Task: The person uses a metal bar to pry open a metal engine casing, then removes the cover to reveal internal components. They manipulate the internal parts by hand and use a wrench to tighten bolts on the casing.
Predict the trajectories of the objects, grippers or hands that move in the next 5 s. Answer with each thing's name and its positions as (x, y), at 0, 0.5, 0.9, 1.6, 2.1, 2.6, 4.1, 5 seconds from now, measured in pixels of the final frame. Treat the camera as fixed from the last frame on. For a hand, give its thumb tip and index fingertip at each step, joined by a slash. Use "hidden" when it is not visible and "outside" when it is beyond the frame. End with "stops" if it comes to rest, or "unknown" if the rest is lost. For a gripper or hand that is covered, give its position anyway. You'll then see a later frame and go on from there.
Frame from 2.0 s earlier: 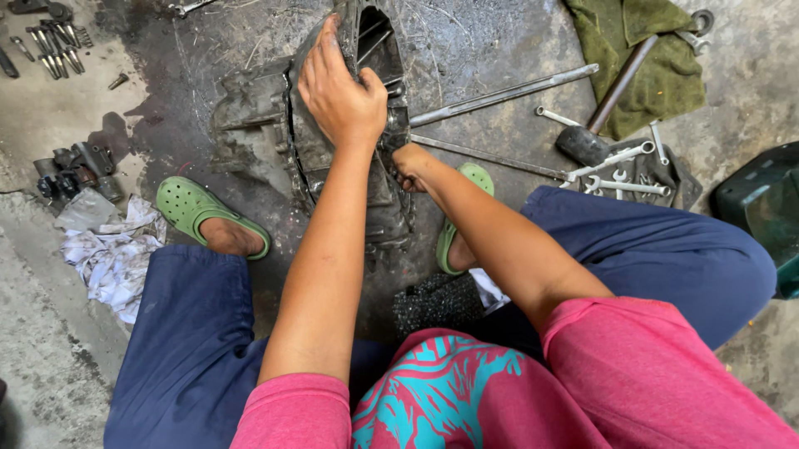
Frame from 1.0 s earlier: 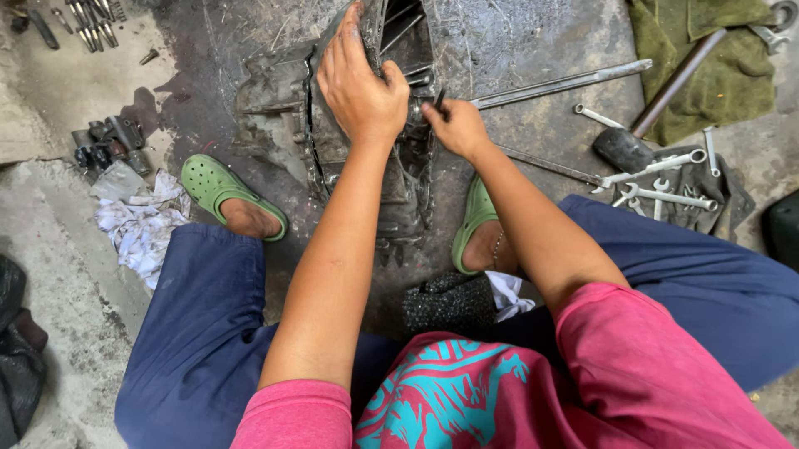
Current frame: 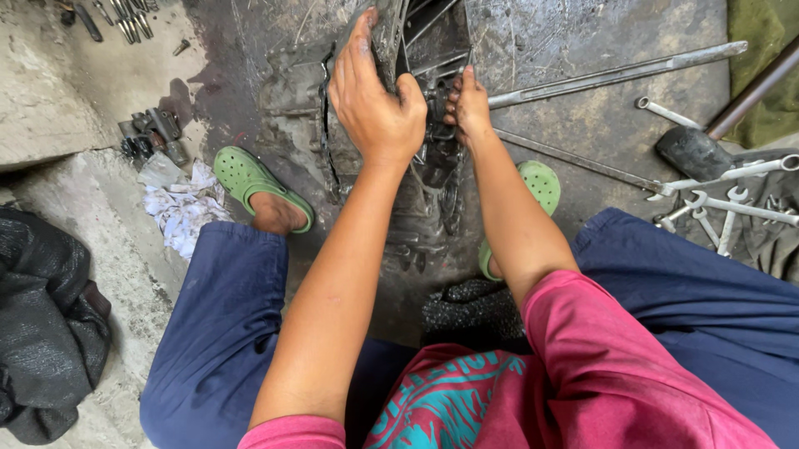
grey metal engine casing: (368, 131) (369, 128) (367, 130) (363, 132) (362, 114) (365, 119) (349, 87) (375, 133)
left hand: (400, 76)/(366, 13) (402, 79)/(365, 18) (400, 80)/(368, 16) (408, 73)/(370, 15) (420, 91)/(386, 23) (438, 112)/(401, 43) (432, 109)/(396, 41) (410, 93)/(384, 31)
right hand: (471, 49)/(458, 78) (462, 58)/(448, 78) (462, 54)/(442, 75) (443, 34)/(446, 58) (432, 28)/(435, 56) (436, 16)/(429, 49) (460, 6)/(435, 44) (462, 20)/(436, 57)

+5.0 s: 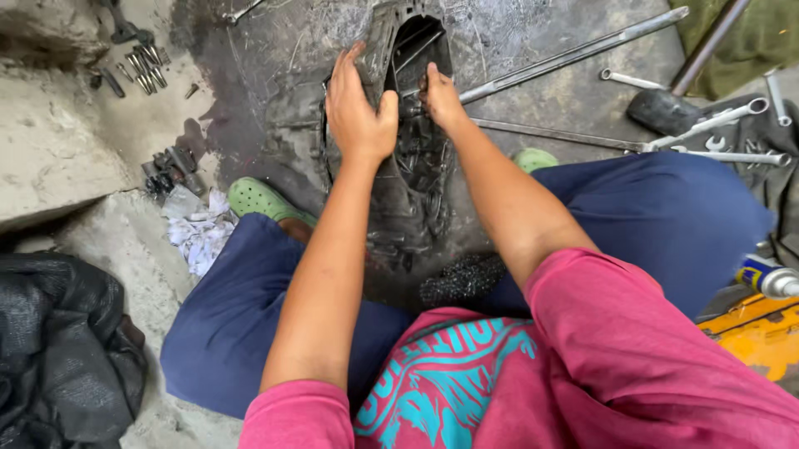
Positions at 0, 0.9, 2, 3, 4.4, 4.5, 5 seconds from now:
grey metal engine casing: (365, 135) (386, 145) (487, 136) (400, 85) (388, 96) (389, 88) (401, 113)
short dark metal rod tool: (424, 85) hidden hidden hidden (511, 33) (521, 44) outside
right hand: (425, 32)/(409, 66) (459, 55)/(472, 57) (436, 30)/outside (377, 72)/(400, 47) (511, 18)/(507, 22) (522, 42)/(521, 45) outside/(539, 6)

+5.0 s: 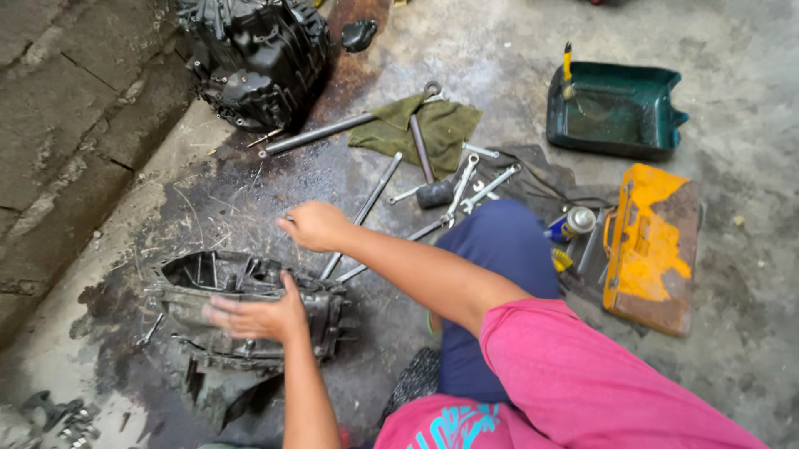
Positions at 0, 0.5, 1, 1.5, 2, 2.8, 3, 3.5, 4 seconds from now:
grey metal engine casing: (250, 327) (243, 303) (239, 298) (235, 299) (237, 297) (242, 308) (239, 308) (241, 311) (245, 293)
long flat metal pry bar: (393, 248) (393, 248) (393, 248) (393, 248) (393, 248) (382, 255) (394, 252) (412, 226) (422, 187)
short dark metal rod tool: (287, 221) (250, 275) (236, 327) (235, 318) (237, 320) (232, 321) (235, 325) (236, 325) (269, 296)
left hand: (280, 258)/(200, 288) (258, 256)/(262, 247) (236, 296)/(230, 288) (235, 290)/(230, 294) (237, 289)/(229, 293) (234, 304)/(228, 305) (234, 304)/(229, 307) (232, 303)/(230, 307) (273, 265)/(268, 268)
right hand: (279, 223)/(296, 226) (279, 242)/(254, 221) (482, 244)/(491, 244) (470, 292)/(467, 267) (474, 275)/(481, 259) (426, 268)/(428, 257) (443, 275)/(447, 265) (464, 278)/(472, 270) (457, 254)/(460, 247)

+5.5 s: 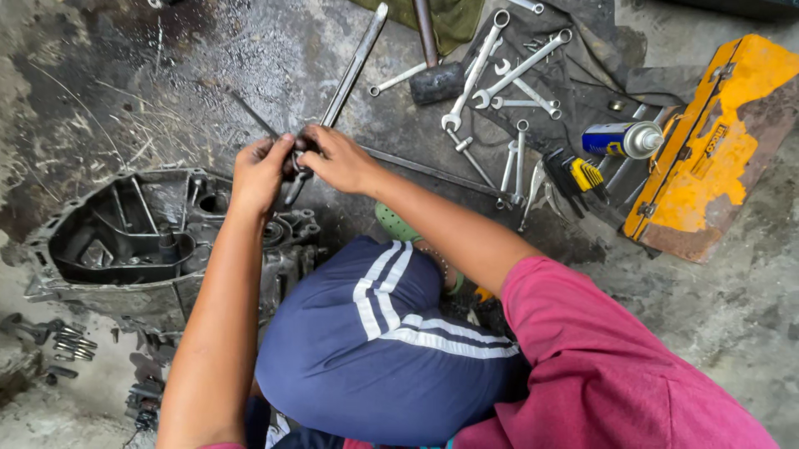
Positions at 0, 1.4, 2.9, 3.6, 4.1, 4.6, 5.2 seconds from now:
long flat metal pry bar: (431, 172) (387, 174) outside hidden outside outside outside
short dark metal rod tool: (262, 122) (538, 194) hidden hidden hidden hidden hidden
left hand: (307, 118)/(314, 140) (156, 269)/(52, 281) (224, 358)/(143, 372) outside outside outside outside
right hand: (302, 158)/(298, 145) (440, 184)/(443, 164) (285, 322)/(277, 310) outside (207, 431)/(231, 409) outside/(182, 425) outside

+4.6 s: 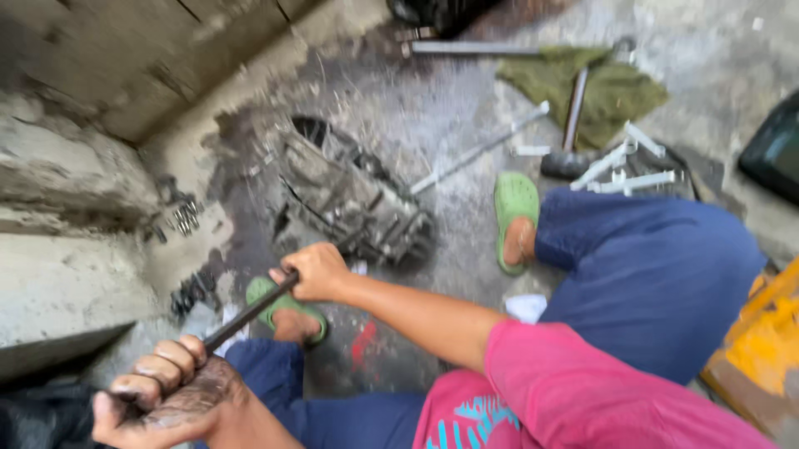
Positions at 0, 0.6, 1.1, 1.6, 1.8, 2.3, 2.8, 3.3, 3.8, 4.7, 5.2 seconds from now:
grey metal engine casing: (350, 193) (350, 193) (350, 193) (350, 193) (350, 193) (350, 193) (350, 193) (350, 193) (350, 193) (336, 209) (348, 202)
long flat metal pry bar: (256, 308) (235, 336) (235, 328) (240, 334) (246, 343) (248, 350) (257, 360) (274, 359) (271, 354) (258, 352) (243, 366)
left hand: (94, 418)/(156, 413) (62, 444)/(122, 441) outside outside (92, 445)/outside outside outside outside outside (168, 437)/(200, 441) (161, 442)/(195, 443)
right hand: (268, 276)/(293, 280) (255, 305)/(279, 306) (257, 300)/(273, 299) (264, 298)/(281, 300) (268, 304)/(287, 306) (265, 310)/(282, 309) (276, 319)/(293, 310) (291, 323)/(297, 315) (279, 318)/(290, 310) (339, 227)/(330, 205) (344, 170)/(356, 165)

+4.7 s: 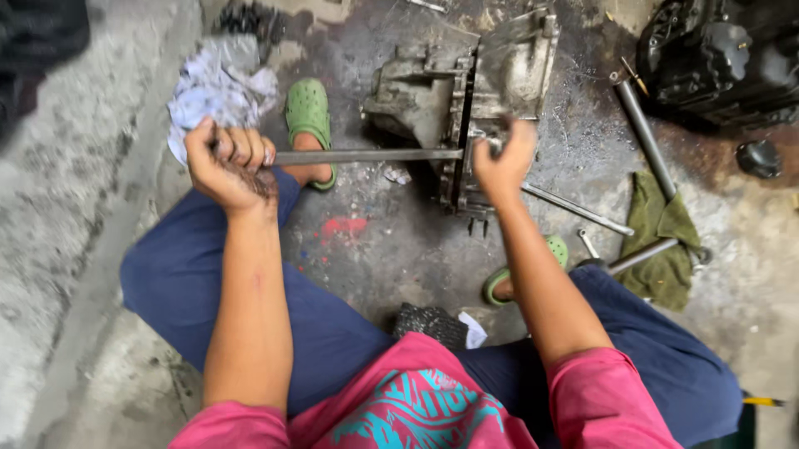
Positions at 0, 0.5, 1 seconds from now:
long flat metal pry bar: (343, 156) (338, 157) (367, 125)
left hand: (201, 129)/(219, 164) (207, 131)/(231, 166) (295, 91)/(310, 134)
right hand: (482, 139)/(502, 117) (536, 104)/(535, 109) (534, 106)/(535, 108)

